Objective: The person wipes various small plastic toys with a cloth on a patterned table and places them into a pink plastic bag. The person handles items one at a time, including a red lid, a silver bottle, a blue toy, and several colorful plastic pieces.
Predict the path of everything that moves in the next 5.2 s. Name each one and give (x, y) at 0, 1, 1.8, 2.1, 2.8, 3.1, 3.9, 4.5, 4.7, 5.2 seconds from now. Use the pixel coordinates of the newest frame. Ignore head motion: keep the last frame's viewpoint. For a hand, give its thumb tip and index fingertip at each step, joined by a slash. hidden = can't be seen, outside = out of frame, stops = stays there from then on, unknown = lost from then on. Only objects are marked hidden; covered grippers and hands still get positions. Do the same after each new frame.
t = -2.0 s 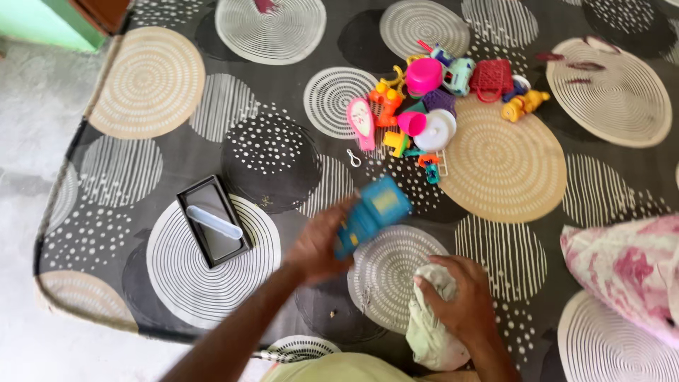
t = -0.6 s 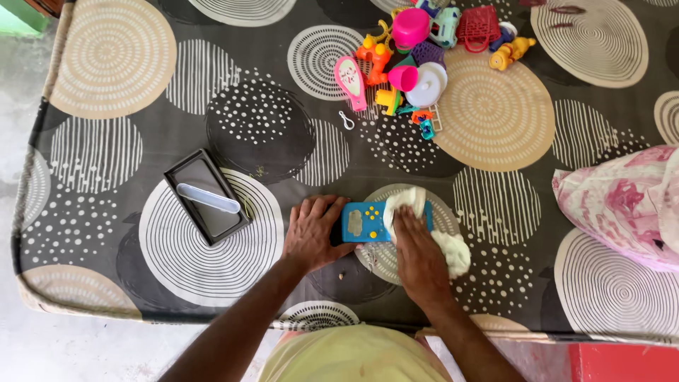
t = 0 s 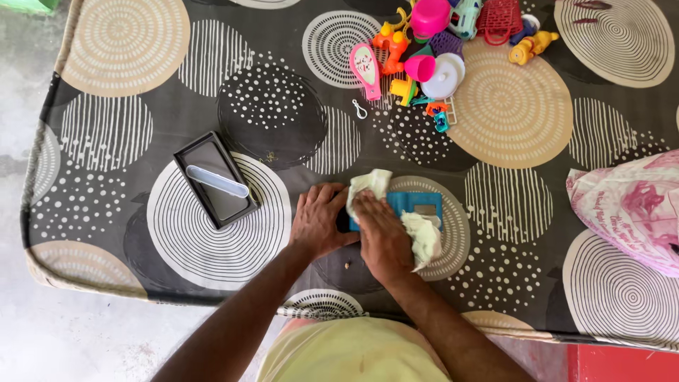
blue handheld game: (399, 207) (398, 208) (380, 190) (395, 182) (387, 184) (450, 163) outside outside outside outside
white cloth: (403, 220) (434, 244) (426, 201) (402, 204) (428, 228) stops
pink plastic bag: (632, 208) (632, 208) (632, 208) (632, 208) (632, 208) (632, 208) (626, 201) (641, 216) (648, 221) (664, 216)
left hand: (357, 238)/(347, 189) (361, 236)/(353, 188) (356, 226)/(347, 173) (351, 222)/(340, 179) (378, 213)/(365, 167) (464, 204)/(443, 163) outside outside outside outside
right hand: (363, 221)/(357, 200) (409, 265)/(394, 249) (392, 188)/(395, 157) (366, 202)/(354, 170) (511, 240)/(504, 215) (582, 253)/(614, 207) outside outside outside outside

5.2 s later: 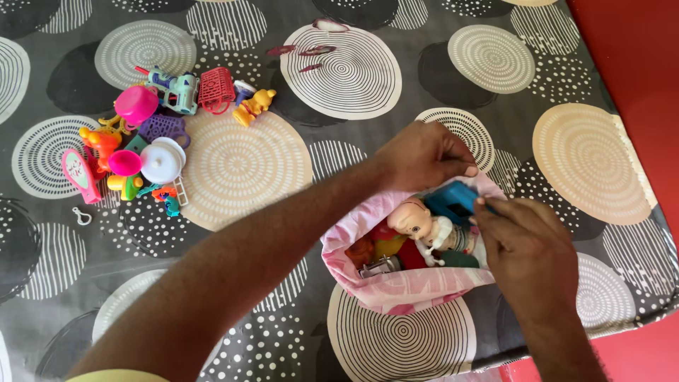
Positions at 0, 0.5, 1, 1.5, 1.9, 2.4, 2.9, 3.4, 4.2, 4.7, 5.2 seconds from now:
white cloth: (198, 313) (198, 313) (198, 313) (198, 313) (198, 313) (199, 320) (204, 316) (217, 312) (220, 313) (293, 318) (285, 323)
pink plastic bag: (408, 246) (403, 245) (416, 229) (444, 224) (386, 245) stops
white round toy lid: (162, 160) (162, 160) (162, 160) (162, 160) (162, 160) (157, 158) (151, 157) (140, 107) (76, 263) (119, 273) (161, 283)
pink toy bowl: (136, 104) (136, 104) (136, 104) (136, 104) (136, 104) (136, 104) (136, 104) (145, 98) (102, 223) (198, 271) (197, 266)
left hand: (471, 174)/(472, 169) (455, 185)/(459, 177) (362, 170)/(364, 166) (233, 205)/(232, 204) (118, 221)/(110, 199) (149, 166)/(136, 130) (137, 159)/(131, 125) (111, 76)/(106, 66) (59, 234)/(95, 213) (173, 305)/(178, 243) (115, 196)/(113, 152)
right hand: (481, 215)/(480, 204) (484, 220)/(487, 206) (514, 238)/(517, 221) (483, 241)/(488, 228) (144, 320)/(149, 283) (108, 356)/(145, 292) (122, 343)/(154, 292) (153, 331)/(183, 289) (174, 333)/(167, 296) (267, 299)/(271, 287) (252, 274)/(276, 277)

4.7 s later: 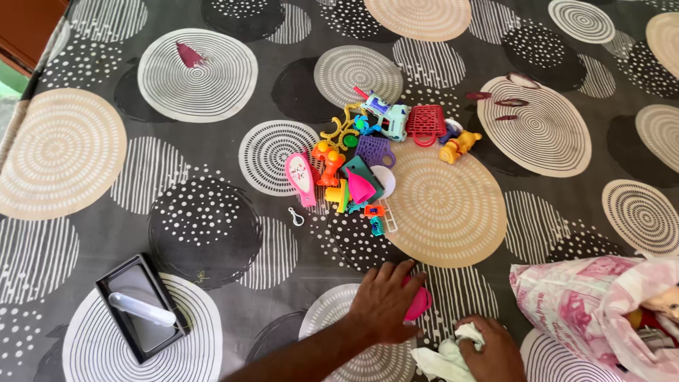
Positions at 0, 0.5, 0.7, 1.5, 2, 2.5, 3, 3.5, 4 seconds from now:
white round toy lid: (350, 288) (387, 306) stops
pink toy funnel: (360, 188) (360, 188) (369, 197) (465, 289) stops
small orange and teal toy: (375, 219) (375, 219) (375, 219) (378, 235) (381, 247) (254, 228) (246, 229) stops
small teal plastic piece: (356, 207) (356, 207) (356, 207) (356, 207) (356, 207) (356, 207) (356, 207) (356, 207) (359, 222)
left hand: (418, 335)/(419, 273) (359, 214)/(370, 175) (354, 203)/(372, 179) (417, 256)/(416, 216) (379, 256)/(385, 235) (262, 242)/(254, 216) (304, 233)/(303, 220) (351, 225)/(351, 213) (349, 230)/(351, 220)
right hand: (462, 342)/(462, 329) (456, 313)/(470, 321) (461, 312)/(471, 321) (464, 313)/(474, 317) stops

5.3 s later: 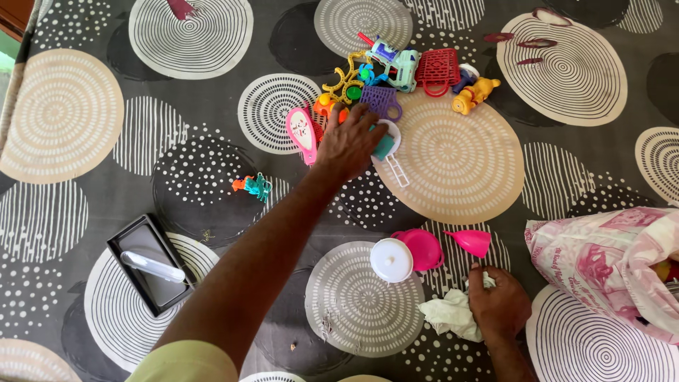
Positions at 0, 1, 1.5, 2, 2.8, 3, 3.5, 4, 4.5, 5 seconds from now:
dark green rectangular piece: (382, 144) (459, 254) stops
white toy frying pan: (390, 139) (390, 136) (395, 163) (448, 232) (457, 230) stops
yellow and green toy: (339, 151) (339, 151) (339, 151) (339, 151) (347, 160) (409, 207) (435, 217) stops
pink toy hand mirror: (302, 134) (302, 134) (302, 134) (302, 134) (302, 134) (302, 134) (301, 115) (292, 124) (401, 219) (391, 222)
left hand: (368, 145)/(385, 123) (387, 159)/(396, 149) (389, 167)/(399, 152) (453, 251)/(448, 222) (355, 168)/(345, 144) (414, 225)/(412, 200) (340, 146)/(305, 109) (300, 140)/(285, 129) (398, 234)/(393, 205) (347, 137)/(319, 109)

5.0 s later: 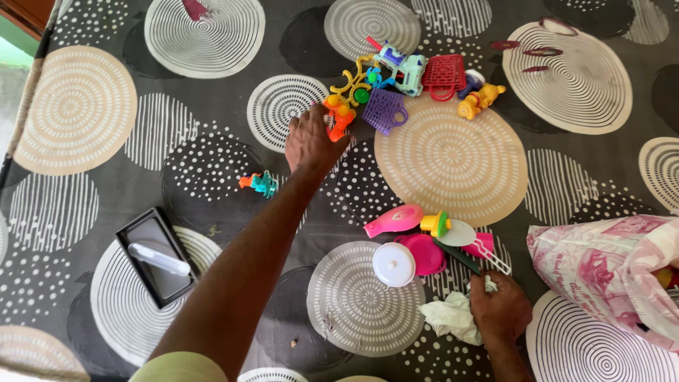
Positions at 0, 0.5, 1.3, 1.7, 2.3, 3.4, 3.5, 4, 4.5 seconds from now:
orange toy animal: (338, 117) (404, 202) (415, 208) stops
purple toy basket: (384, 111) (384, 111) (387, 105) (393, 115) (444, 249) stops
mint green toy vehicle: (403, 69) (403, 69) (403, 69) (403, 69) (403, 69) (416, 76) (416, 77) (418, 81) (461, 104)
left hand: (351, 141)/(324, 113) (398, 221)/(390, 194) (389, 130)/(362, 102) (381, 132)/(371, 124) (403, 185)/(395, 173) (430, 106)/(419, 82) (432, 109)/(415, 81) (422, 107)/(414, 59) (458, 142)/(469, 73)

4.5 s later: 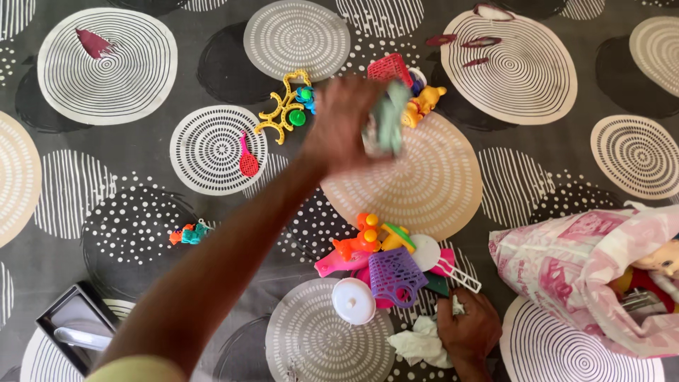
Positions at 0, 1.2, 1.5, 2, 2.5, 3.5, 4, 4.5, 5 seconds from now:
mint green toy vehicle: (388, 119) (396, 248) stops
red toy basket: (389, 71) (392, 77) (418, 227) (410, 214) stops
yellow bear toy: (422, 104) (422, 104) (422, 104) (423, 101) (463, 194) (446, 233) stops
blue and white toy piece: (416, 82) (416, 82) (416, 82) (414, 86) (427, 132) (453, 219) stops
small blue and green toy: (306, 98) (306, 98) (306, 98) (306, 98) (306, 98) (306, 98) (339, 104) (348, 95) (339, 79)
left hand: (391, 161)/(389, 87) (388, 97)/(384, 51) (412, 269)/(436, 203) (433, 122)/(415, 61) (455, 207)/(473, 178) (314, 110)/(309, 89) (318, 126)/(323, 111) (342, 106)/(350, 85) (337, 87)/(343, 68)

